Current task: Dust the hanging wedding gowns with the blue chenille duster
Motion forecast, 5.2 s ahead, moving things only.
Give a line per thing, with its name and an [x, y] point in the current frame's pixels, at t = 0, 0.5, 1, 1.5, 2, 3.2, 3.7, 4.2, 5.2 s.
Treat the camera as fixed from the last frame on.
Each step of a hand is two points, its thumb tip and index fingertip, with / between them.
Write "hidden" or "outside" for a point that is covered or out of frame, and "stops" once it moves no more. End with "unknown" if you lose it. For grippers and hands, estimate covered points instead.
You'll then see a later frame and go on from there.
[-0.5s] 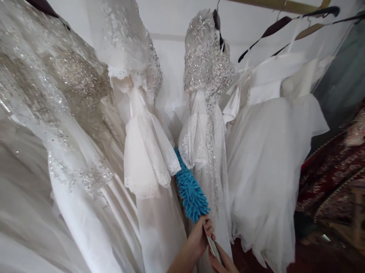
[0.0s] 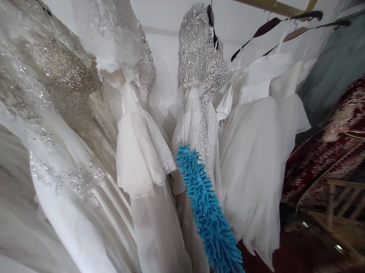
blue chenille duster: [194, 192] [198, 179] [177, 166] [177, 170] [174, 161] [179, 170] [175, 178] [178, 175] [175, 184]

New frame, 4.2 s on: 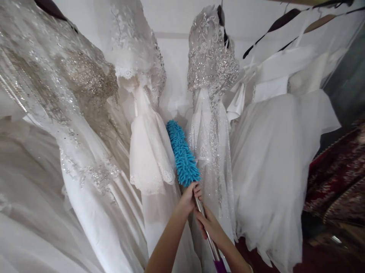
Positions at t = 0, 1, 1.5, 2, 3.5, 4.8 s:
blue chenille duster: [188, 174] [185, 183] [190, 183] [231, 177] [240, 174] [239, 183]
left hand: [202, 180]/[193, 190] [198, 187]/[190, 196] [204, 191]/[194, 201] [249, 190]/[235, 198] [254, 180]/[246, 185] [251, 191]/[244, 195]

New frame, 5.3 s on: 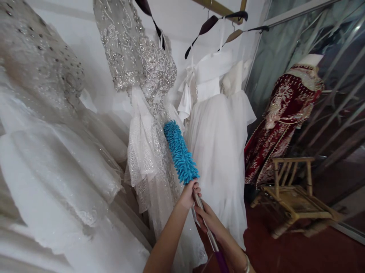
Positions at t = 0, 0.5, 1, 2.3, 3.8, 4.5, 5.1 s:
blue chenille duster: [187, 171] [187, 188] [194, 190] [190, 196] [197, 195] [234, 154] [224, 146]
left hand: [200, 178]/[193, 186] [199, 193]/[193, 201] [207, 195]/[200, 204] [202, 201]/[196, 207] [210, 202]/[203, 208] [249, 156]/[242, 161] [236, 147]/[231, 153]
right hand: [192, 205]/[190, 200] [192, 220]/[190, 217] unknown

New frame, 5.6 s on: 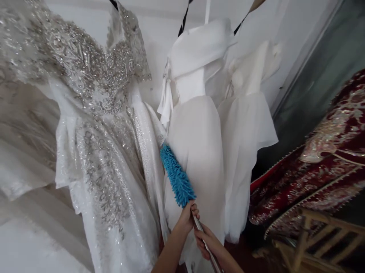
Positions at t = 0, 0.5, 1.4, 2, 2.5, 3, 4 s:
blue chenille duster: [184, 194] [186, 203] [191, 179] [186, 200] [185, 201] [195, 167] [186, 200]
left hand: [197, 198]/[191, 208] [199, 204]/[194, 216] [204, 181]/[199, 194] [195, 203]/[194, 213] [198, 203]/[193, 216] [211, 170]/[205, 185] [197, 203]/[193, 214]
right hand: [192, 228]/[193, 229] [201, 240]/[202, 242] [204, 215]/[203, 216] [198, 231]/[201, 237] [200, 239]/[201, 243] [208, 206]/[206, 207] [198, 233]/[199, 238]

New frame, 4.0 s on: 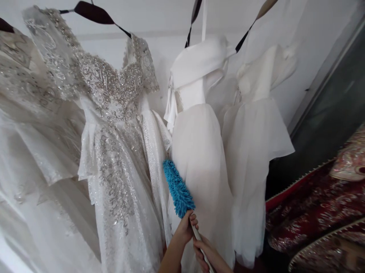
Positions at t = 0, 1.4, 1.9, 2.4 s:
blue chenille duster: [184, 203] [239, 180] [241, 190] [252, 193]
left hand: [195, 208]/[190, 218] [258, 193]/[245, 199] [257, 198]/[250, 208] [270, 199]/[262, 210]
right hand: [191, 237]/[193, 243] [241, 221]/[235, 220] [253, 226]/[252, 235] [270, 227]/[254, 223]

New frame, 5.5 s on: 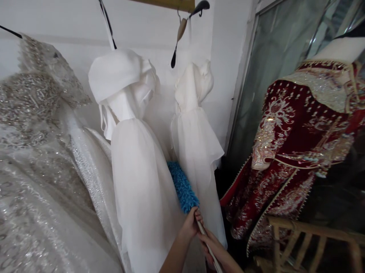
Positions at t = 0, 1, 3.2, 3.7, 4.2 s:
blue chenille duster: [188, 200] [191, 183] [226, 155] [222, 172] [228, 161]
left hand: [200, 205]/[194, 214] [203, 187]/[197, 196] [238, 160]/[232, 168] [233, 174]/[228, 181] [240, 167]/[234, 172]
right hand: [194, 230]/[191, 225] [196, 212]/[193, 211] [236, 179]/[233, 181] unknown

